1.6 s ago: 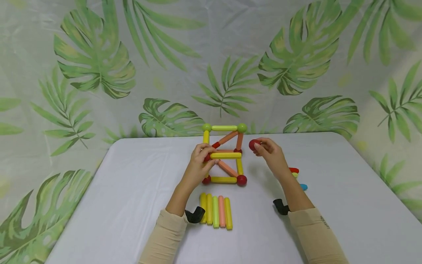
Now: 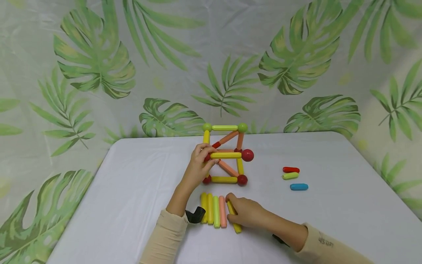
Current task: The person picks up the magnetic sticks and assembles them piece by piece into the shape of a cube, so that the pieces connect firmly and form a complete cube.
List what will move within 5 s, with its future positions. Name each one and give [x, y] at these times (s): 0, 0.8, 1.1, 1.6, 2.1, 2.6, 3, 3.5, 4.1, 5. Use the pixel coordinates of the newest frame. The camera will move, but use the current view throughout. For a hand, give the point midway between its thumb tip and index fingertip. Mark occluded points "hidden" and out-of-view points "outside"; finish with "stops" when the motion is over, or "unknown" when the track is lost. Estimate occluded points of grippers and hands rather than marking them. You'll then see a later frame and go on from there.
long yellow magnetic stick: [233, 216] [245, 171] stops
long yellow magnetic stick: [204, 207] [204, 207] [204, 207] [204, 207] [204, 207] [204, 207] [202, 209] [194, 203] [191, 183] [204, 179]
short blue magnetic stick: [299, 187] [299, 187] [299, 187] [299, 187] [299, 187] [299, 187] [297, 187] [290, 187] [255, 178] [235, 177]
left hand: [220, 156] [220, 156] [220, 156] [217, 158] [215, 157] [203, 184] [209, 200] [203, 192] [194, 174] [202, 176]
right hand: [229, 208] [245, 166] [245, 166] [248, 158] [248, 158] [285, 171] [292, 188] [288, 187] [256, 179] [233, 179]

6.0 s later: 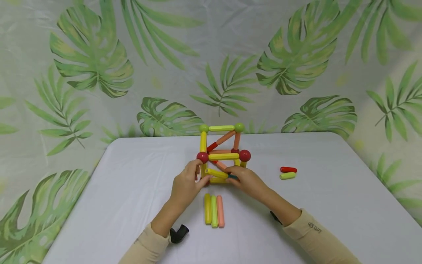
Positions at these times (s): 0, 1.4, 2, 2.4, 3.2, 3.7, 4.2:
red magnetic ball: [245, 155] [245, 155] [243, 158] [239, 164] [235, 165] [232, 164] [215, 158]
long yellow magnetic stick: [243, 164] hidden [242, 172] [238, 176] [234, 178] [231, 180] [216, 175]
long yellow magnetic stick: [217, 174] [219, 168] [218, 166] [217, 163] [212, 159] [209, 157] hidden
short blue magnetic stick: [233, 176] [232, 174] [232, 175] [229, 177] [226, 178] [223, 174] [210, 166]
left hand: [211, 169] [210, 157] [208, 154] [207, 146] [229, 155] [238, 164] [222, 157]
right hand: [228, 177] [231, 169] [244, 160] [239, 165] [256, 139] [254, 141] [253, 149]

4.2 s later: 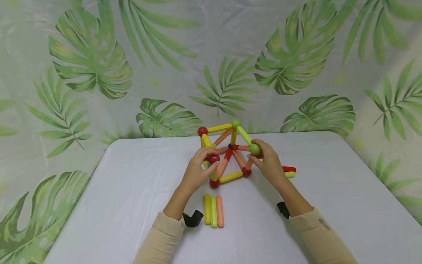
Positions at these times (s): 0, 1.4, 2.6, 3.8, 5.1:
red magnetic ball: [214, 158] [200, 156] stops
long yellow magnetic stick: [214, 175] [202, 171] stops
long pink magnetic stick: [220, 211] [220, 211] [222, 156] stops
long yellow magnetic stick: [208, 209] [208, 209] [208, 209] [208, 209] [193, 202]
short lime green magnetic stick: [289, 175] [289, 175] [289, 175] [289, 175] [273, 173]
left hand: [221, 157] [207, 155] [207, 155] [205, 155] [202, 191]
right hand: [251, 149] [229, 182] [224, 158] [238, 156] [274, 173]

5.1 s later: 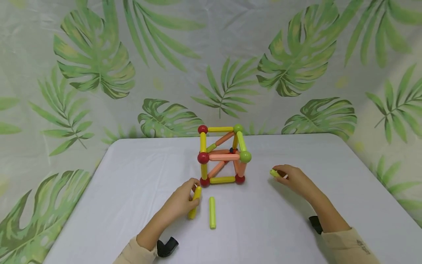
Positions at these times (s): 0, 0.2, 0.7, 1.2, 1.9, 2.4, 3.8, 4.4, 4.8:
magnetic stick cube frame: [222, 156] [222, 156] [222, 156] [222, 156] [222, 156] [223, 156] [223, 156] [235, 160] [237, 163]
red magnetic ball: [203, 158] [203, 158] [203, 158] [203, 158] [203, 158] [204, 158] [203, 158] [214, 161] [217, 165]
long yellow magnetic stick: [204, 171] [204, 171] [204, 171] [204, 171] [204, 170] [204, 170] [205, 172] [215, 176] [218, 179]
long pink magnetic stick: [224, 157] [224, 157] [224, 157] [224, 157] [224, 157] [224, 157] [224, 157] [236, 163] [239, 166]
long yellow magnetic stick: [195, 202] [189, 185] [187, 176] [204, 177] [219, 175] [220, 168] [219, 167] [229, 171] [232, 176]
short lime green magnetic stick: [275, 174] [263, 175] [232, 178] [232, 177] [233, 176] hidden [233, 174] [244, 180] [247, 184]
left hand: [203, 191] [195, 178] [188, 171] [203, 176] [217, 175] [212, 160] [209, 158] [219, 162] [218, 171]
right hand: [276, 174] [263, 176] [234, 180] [232, 179] [229, 178] [228, 172] [247, 156] [257, 165] [272, 165]

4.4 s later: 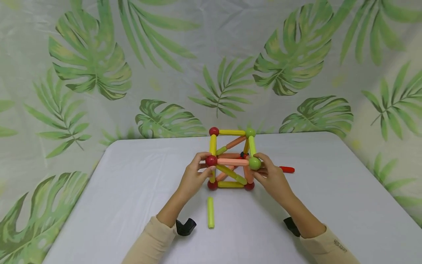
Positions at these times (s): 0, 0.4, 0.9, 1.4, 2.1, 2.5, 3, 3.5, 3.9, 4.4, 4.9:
long lime green magnetic stick: [210, 212] [210, 212] [205, 216] [191, 188] [193, 148] [224, 141] [233, 141] [229, 138] [229, 141] stops
short red magnetic stick: [287, 169] [286, 170] [285, 170] [277, 153] [250, 152] [248, 156] [248, 155] [243, 152] hidden hidden hidden
left hand: [216, 162] [216, 170] [214, 208] [198, 180] [192, 145] [220, 135] [230, 135] [223, 134] stops
right hand: [255, 164] [269, 164] [282, 170] [276, 152] [250, 152] [248, 157] [246, 155] [239, 148] stops

